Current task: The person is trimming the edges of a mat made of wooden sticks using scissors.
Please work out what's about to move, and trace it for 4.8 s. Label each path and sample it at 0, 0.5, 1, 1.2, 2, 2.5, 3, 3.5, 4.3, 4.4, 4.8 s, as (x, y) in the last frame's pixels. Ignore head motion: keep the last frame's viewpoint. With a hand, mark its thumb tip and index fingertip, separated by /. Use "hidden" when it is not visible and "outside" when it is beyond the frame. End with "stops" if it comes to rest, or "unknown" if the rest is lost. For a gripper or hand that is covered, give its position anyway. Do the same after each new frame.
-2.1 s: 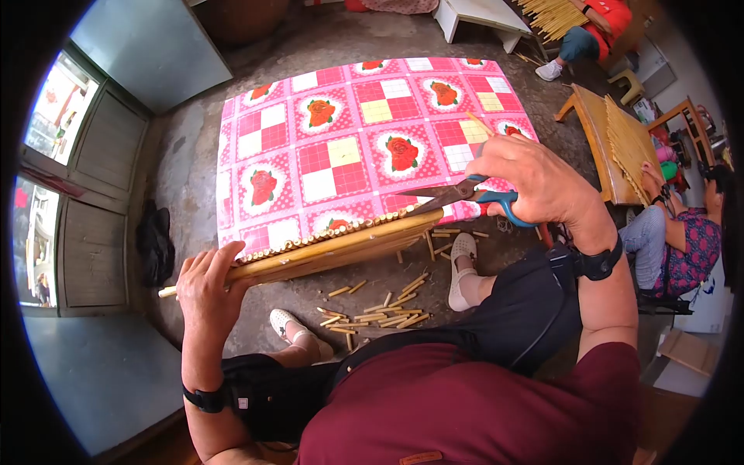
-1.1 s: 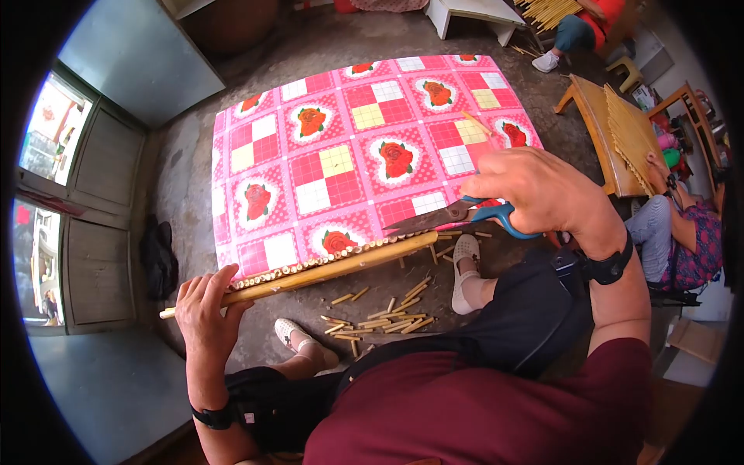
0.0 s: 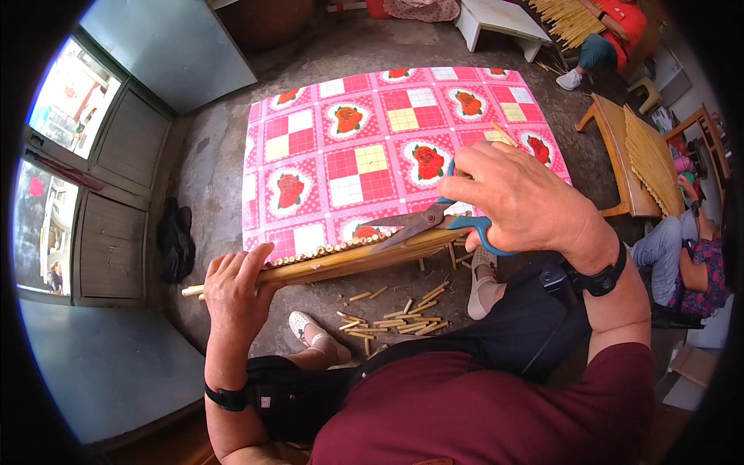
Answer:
blue-handled scissors: (432, 216) (431, 218) (432, 222) (434, 225) (422, 228) (425, 232) (414, 234) (411, 233) (411, 234) (399, 242) (429, 203)
left hand: (275, 283)/(269, 246) (276, 282)/(268, 246) (278, 284)/(269, 247) (283, 285)/(269, 249) (283, 287)/(270, 250) (282, 288)/(271, 250) (283, 287)/(270, 251) (282, 288)/(271, 251) (283, 289)/(270, 251) (288, 291)/(274, 252) (295, 291)/(280, 252)
right hand: (474, 237)/(457, 195) (474, 231)/(453, 197) (476, 232)/(464, 203) (480, 233)/(467, 206) (466, 252)/(451, 210) (465, 252)/(459, 215) (454, 262)/(448, 222) (453, 262)/(437, 217) (448, 263)/(442, 222) (438, 274)/(428, 228) (467, 241)/(448, 181)

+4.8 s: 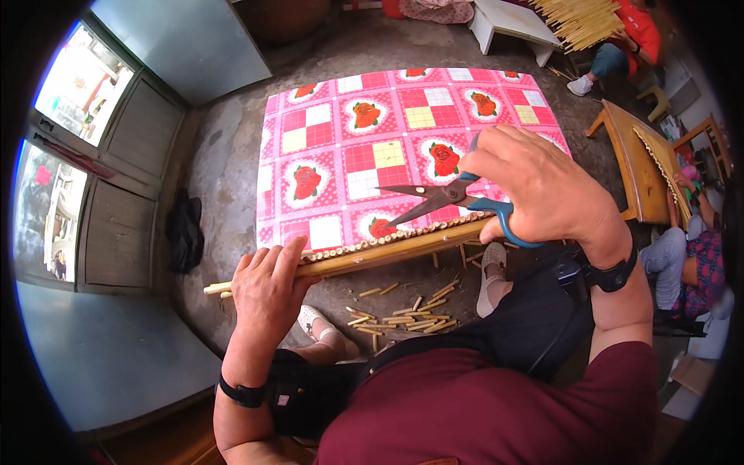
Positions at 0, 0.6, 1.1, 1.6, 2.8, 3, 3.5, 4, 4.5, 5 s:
blue-handled scissors: (453, 193) (445, 217) (446, 218) (448, 221) (439, 206) (449, 202) (443, 220) (444, 222) (446, 228) (428, 229)
right hand: (489, 231)/(473, 172) (485, 238)/(471, 199) (487, 241)/(472, 204) (484, 242)/(477, 206) (472, 241)/(460, 194) (484, 239)/(471, 184) (483, 246)/(476, 206) (480, 240)/(477, 207) (487, 247)/(486, 212) (466, 251)/(456, 216)

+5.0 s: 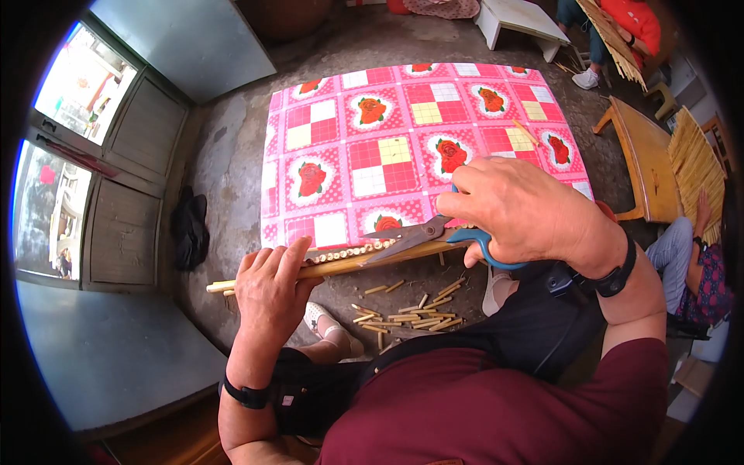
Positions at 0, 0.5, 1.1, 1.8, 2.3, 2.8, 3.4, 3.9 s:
left hand: (317, 280)/(307, 239) (318, 280)/(306, 237) (319, 281)/(308, 240) (304, 288)/(285, 265) (305, 287)/(285, 263) unknown

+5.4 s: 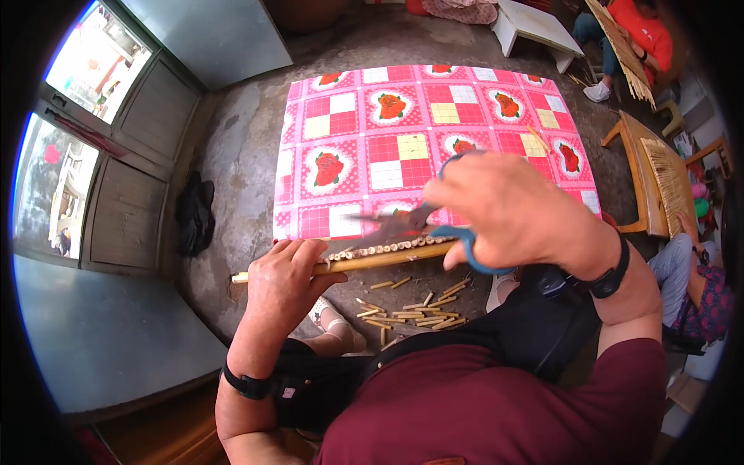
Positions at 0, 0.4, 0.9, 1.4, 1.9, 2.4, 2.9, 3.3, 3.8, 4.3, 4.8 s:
wooden stick mat: (378, 256) (383, 260) (391, 255) (395, 254) (386, 251) (346, 261) (340, 265) (334, 276) (215, 299) (289, 148) (441, 175)
blue-handled scissors: (416, 219) (471, 228) (462, 227) (462, 232) (467, 219) (448, 226) (418, 239) (404, 221) (512, 132) (583, 115) (532, 179)
left hand: (339, 279)/(321, 251) (342, 280)/(325, 254) (342, 277)/(326, 251) (341, 277)/(326, 250) (343, 272)/(325, 246) (296, 286)/(287, 231) (301, 288)/(296, 249) (299, 297)/(296, 266) (128, 328)/(118, 300) (195, 279)/(196, 261) (331, 259)/(350, 227)
right hand: (454, 258)/(445, 208) (511, 260)/(490, 209) (499, 248)/(486, 210) (499, 248)/(496, 216) (502, 249)/(492, 200) (485, 255)/(468, 208) (458, 267)/(440, 220) (435, 264)/(424, 210) (497, 156)/(502, 141) (568, 122)/(553, 118) (520, 202)/(530, 180)

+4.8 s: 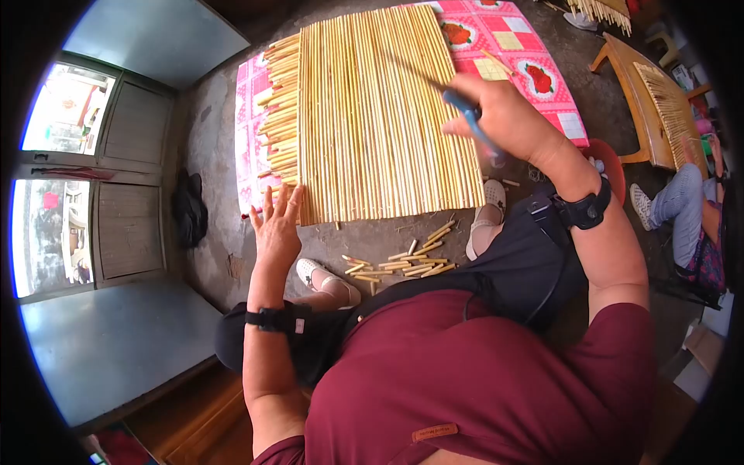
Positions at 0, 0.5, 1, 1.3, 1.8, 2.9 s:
wooden stick mat: (366, 119) (375, 121) (373, 121) (347, 119) (299, 124) (279, 124)
blue-handled scissors: (456, 100) (460, 117) (462, 122) (455, 124) (449, 141) (433, 160)
left hand: (285, 223)/(297, 188) (429, 239)/(434, 193) (391, 219)/(410, 223) (331, 214)/(342, 216) (296, 179)/(271, 164) (311, 190)/(304, 164)
right hand: (443, 129)/(456, 103) (462, 150)/(475, 121) (470, 156)/(478, 126) (468, 156)/(476, 128) (464, 171)/(468, 140) (459, 191)/(458, 157)

